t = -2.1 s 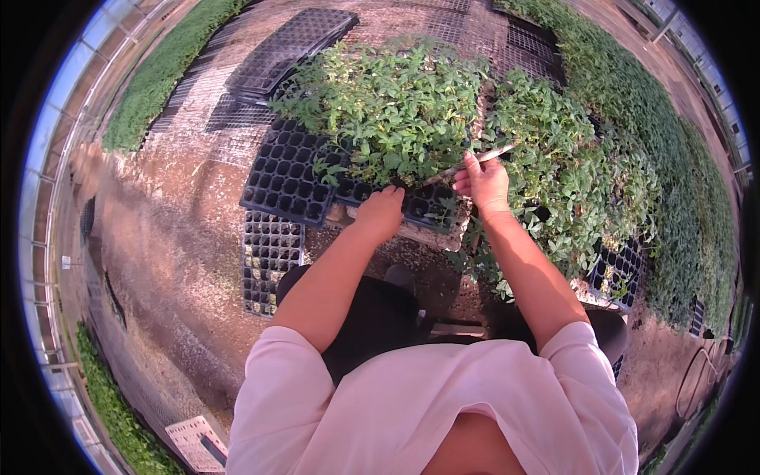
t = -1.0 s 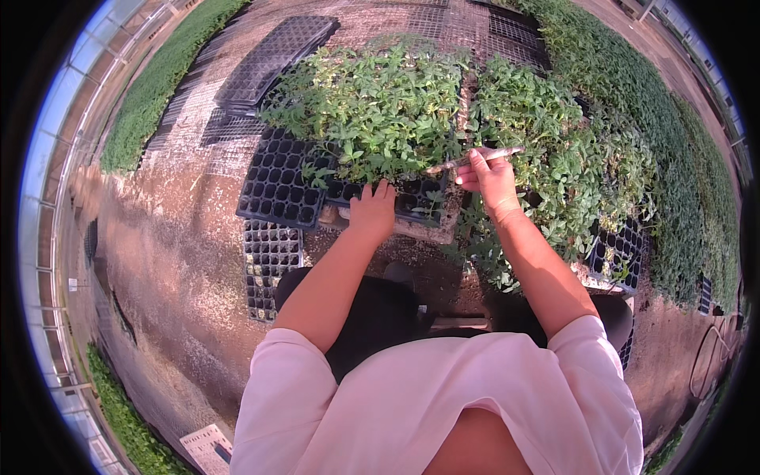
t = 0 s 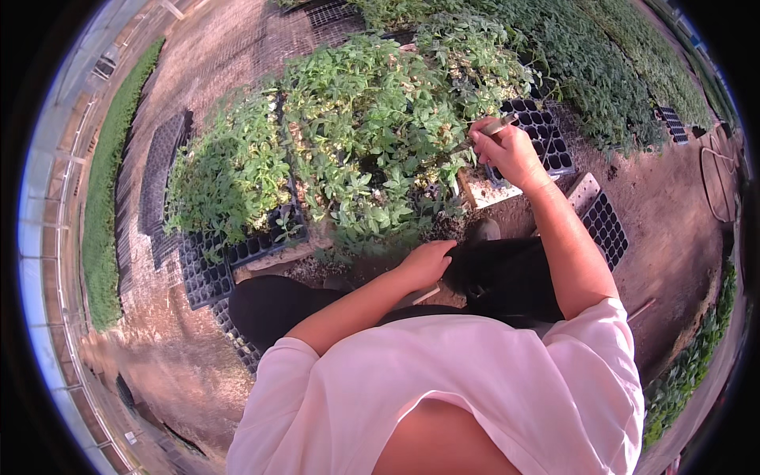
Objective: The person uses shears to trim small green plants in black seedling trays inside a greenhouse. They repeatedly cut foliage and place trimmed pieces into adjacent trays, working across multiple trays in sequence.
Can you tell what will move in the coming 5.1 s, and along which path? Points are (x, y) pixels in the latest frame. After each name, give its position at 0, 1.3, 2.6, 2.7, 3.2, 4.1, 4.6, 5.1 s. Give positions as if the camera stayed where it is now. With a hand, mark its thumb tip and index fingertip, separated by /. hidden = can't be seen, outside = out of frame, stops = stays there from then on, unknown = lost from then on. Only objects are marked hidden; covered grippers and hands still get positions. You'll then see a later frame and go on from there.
long slender metal hand tool: (489, 129) (539, 116) (454, 103) (458, 103) (493, 103) (470, 131) stops
left hand: (448, 258)/(453, 243) (440, 212)/(445, 193) (272, 235)/(273, 221) (274, 236)/(275, 225) (288, 254)/(293, 240) (427, 226)/(425, 205) (429, 224)/(430, 201) (423, 221)/(425, 198)
right hand: (475, 137)/(473, 136) (527, 114)/(520, 113) (458, 92)/(453, 92) (464, 92)/(459, 93) (477, 108)/(473, 108) (458, 143)/(461, 142) stops

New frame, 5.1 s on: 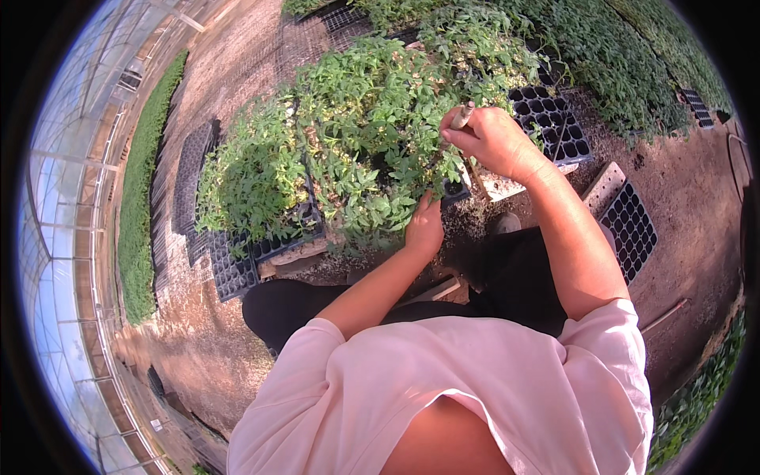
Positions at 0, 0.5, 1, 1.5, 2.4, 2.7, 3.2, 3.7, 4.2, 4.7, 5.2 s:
long slender metal hand tool: (458, 122) (466, 114) (461, 114) (442, 112) (464, 82) (461, 131) (474, 121) (480, 117) (480, 115) (478, 108) (413, 116)
small green seedling: hidden (399, 204) (224, 221) (214, 240) hidden hidden hidden hidden hidden hidden hidden
small green seedling: hidden hidden hidden hidden hidden hidden hidden (425, 160) (307, 179) (208, 242) (223, 221)
left hand: (435, 215)/(437, 192) (400, 219)/(397, 190) (231, 239)/(224, 221) (225, 245)/(219, 239) (220, 232)/(220, 222) (369, 242)/(382, 221) (431, 196)/(430, 178) (424, 187)/(423, 164) (320, 195)/(318, 170) (215, 251)/(208, 240) (231, 225)/(225, 216)
right hand: (447, 135)/(452, 133) (457, 119)/(460, 119) (452, 113)/(453, 112) (448, 103)/(446, 102) (465, 75)/(465, 75) (453, 134)/(455, 137) (463, 132)/(473, 130) (471, 125)/(473, 121) (469, 119)/(471, 119) (473, 110)/(470, 108) (413, 108)/(418, 105)

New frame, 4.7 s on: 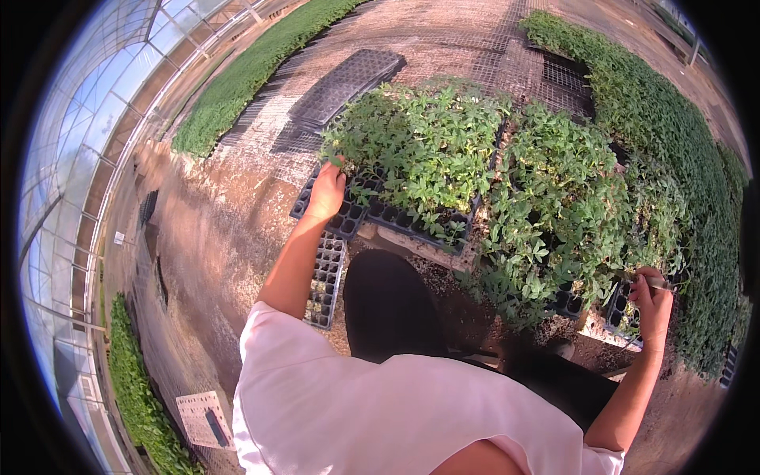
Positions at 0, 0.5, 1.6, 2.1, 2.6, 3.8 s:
long slender metal hand tool: (644, 278) (616, 250) (402, 144) (424, 131) (635, 256) (661, 284)
small green seedling: (341, 163) (359, 152) (375, 151) hidden hidden hidden
left hand: (341, 176)/(342, 160) (363, 163)/(364, 150) (375, 162)/(380, 151) (376, 174)/(380, 172) (417, 182)/(429, 176) (528, 260)/(532, 257)
right hand: (641, 277)/(638, 272) (624, 249)/(623, 245) (398, 149)/(395, 142) (420, 139)/(416, 129) (639, 249)/(633, 248) (656, 280)/(653, 278)

